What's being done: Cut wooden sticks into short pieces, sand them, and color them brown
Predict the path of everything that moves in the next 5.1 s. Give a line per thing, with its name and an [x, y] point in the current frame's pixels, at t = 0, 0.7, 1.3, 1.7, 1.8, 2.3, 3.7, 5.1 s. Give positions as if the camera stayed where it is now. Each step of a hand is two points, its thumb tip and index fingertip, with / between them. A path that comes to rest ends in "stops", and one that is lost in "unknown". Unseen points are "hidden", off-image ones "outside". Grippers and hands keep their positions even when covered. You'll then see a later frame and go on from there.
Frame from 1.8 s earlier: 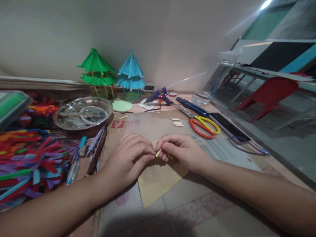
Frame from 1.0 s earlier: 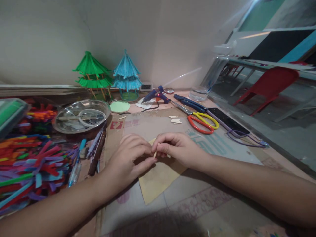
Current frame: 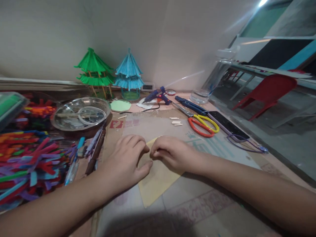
short wooden stick piece: [155, 153] [150, 149] [159, 147] [159, 143] [158, 144] [157, 146] [158, 150] [158, 156]
right hand: [154, 150]/[153, 156] [157, 148]/[152, 154] [162, 146]/[160, 150] [156, 145]/[154, 149] [157, 143]/[154, 149] [157, 146]/[159, 152] [155, 150]/[156, 156] [156, 151]/[157, 158]

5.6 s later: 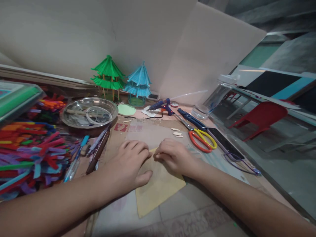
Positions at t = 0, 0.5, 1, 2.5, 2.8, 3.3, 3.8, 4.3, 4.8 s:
short wooden stick piece: [156, 154] [157, 168] [156, 155] [156, 161] [158, 158] [157, 157] [161, 160] [162, 160] [164, 157]
left hand: [149, 172]/[148, 162] [149, 172]/[148, 162] [149, 172]/[149, 161] [156, 156]/[153, 161] [155, 155]/[153, 157] [157, 157]/[153, 158] [160, 163]/[157, 164] [160, 164]/[157, 165] [160, 163]/[161, 167]
right hand: [158, 159]/[158, 167] [157, 160]/[157, 168] [155, 156]/[156, 161] [154, 164]/[152, 170] [158, 160]/[156, 163] [160, 156]/[159, 155] [162, 154]/[161, 159] [166, 156]/[161, 160] [161, 154]/[160, 157]

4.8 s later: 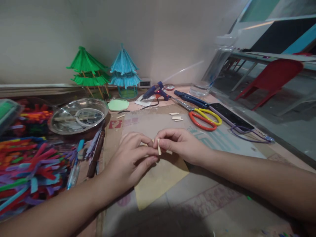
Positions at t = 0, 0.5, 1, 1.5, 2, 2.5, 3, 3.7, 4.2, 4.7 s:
short wooden stick piece: [159, 147] [159, 144] [159, 139] [159, 144] [159, 145] [158, 147] [157, 150] [158, 147] [158, 147] [157, 156]
left hand: [156, 154]/[159, 158] [152, 152]/[154, 153] [150, 159]/[151, 150] [151, 159]/[152, 149] [151, 159]/[153, 148] [154, 154]/[154, 154] [153, 154]/[151, 160] [155, 152]/[153, 154] [150, 150]/[152, 152] [151, 161]/[150, 153]
right hand: [154, 145]/[155, 148] [156, 142]/[156, 145] [159, 142]/[158, 144] [158, 144]/[164, 148] [158, 139]/[164, 146] [157, 143]/[160, 148] [153, 151]/[156, 152] [156, 146]/[156, 152] [156, 147]/[157, 152] [156, 152]/[159, 157]

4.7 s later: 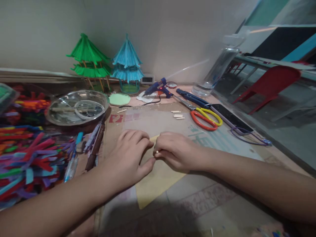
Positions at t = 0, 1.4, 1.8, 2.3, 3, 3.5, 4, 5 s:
yellow sandpaper sheet: [157, 175] [159, 168] [159, 167] [158, 172] [158, 171] [158, 172] [156, 173] [164, 166]
short wooden stick piece: [157, 152] [161, 142] [161, 144] [160, 139] [160, 143] [161, 143] [160, 141] [165, 131]
left hand: [151, 157]/[150, 149] [150, 157]/[150, 148] [150, 156]/[150, 147] [152, 145]/[153, 147] [155, 147]/[154, 150] [155, 147]/[156, 150] [155, 146]/[154, 148] [151, 155]/[154, 150]
right hand: [157, 147]/[159, 153] [160, 144]/[162, 148] [160, 147]/[162, 152] [160, 139]/[159, 140] [161, 143]/[160, 144] [156, 141]/[157, 144] [161, 139]/[155, 143] [162, 128]/[161, 132]

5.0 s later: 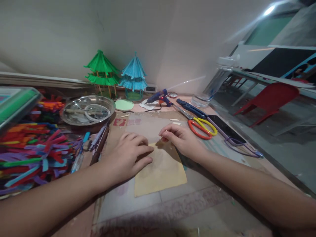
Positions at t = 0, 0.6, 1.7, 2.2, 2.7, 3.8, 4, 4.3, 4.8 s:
yellow sandpaper sheet: [160, 168] [162, 169] [162, 170] [162, 170] [162, 171] [157, 175] [157, 176] [156, 175] [160, 172]
short wooden stick piece: [163, 136] [154, 147] [156, 147] [154, 147] [153, 149] [153, 149] [153, 147] [151, 149] [150, 147]
left hand: [149, 157]/[153, 153] [149, 158]/[149, 155] [149, 160]/[148, 156] [150, 160]/[148, 156] [149, 160]/[148, 156] [150, 148]/[150, 147] [149, 147]/[150, 149] [148, 147]/[150, 147] [149, 146]/[148, 150]
right hand: [160, 133]/[160, 137] [153, 146]/[155, 150] [155, 147]/[157, 151] [155, 148]/[158, 152] [155, 148]/[157, 153] [152, 148]/[152, 158] [150, 150]/[149, 164] [150, 150]/[152, 159] [153, 147]/[152, 146]

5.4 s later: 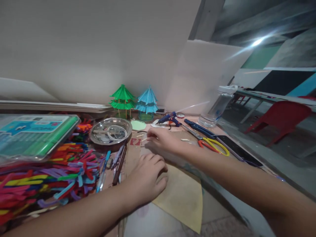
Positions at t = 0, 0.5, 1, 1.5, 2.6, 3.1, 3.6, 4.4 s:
short wooden stick piece: hidden hidden [186, 143] [177, 155] [177, 168] [177, 170] [176, 173] [171, 172]
left hand: [163, 177]/[166, 174] [163, 176]/[167, 174] [163, 173]/[167, 172] [167, 166]/[168, 166] [170, 163]/[177, 160] [173, 174]/[180, 161] [168, 168]/[177, 166] [166, 180]/[165, 172]
right hand: [148, 139]/[148, 140] [170, 130]/[167, 131] [191, 145]/[188, 146] [176, 155]/[174, 155] [176, 163]/[172, 166] [178, 165]/[175, 166] [174, 166]/[176, 168] [171, 170]/[173, 177]

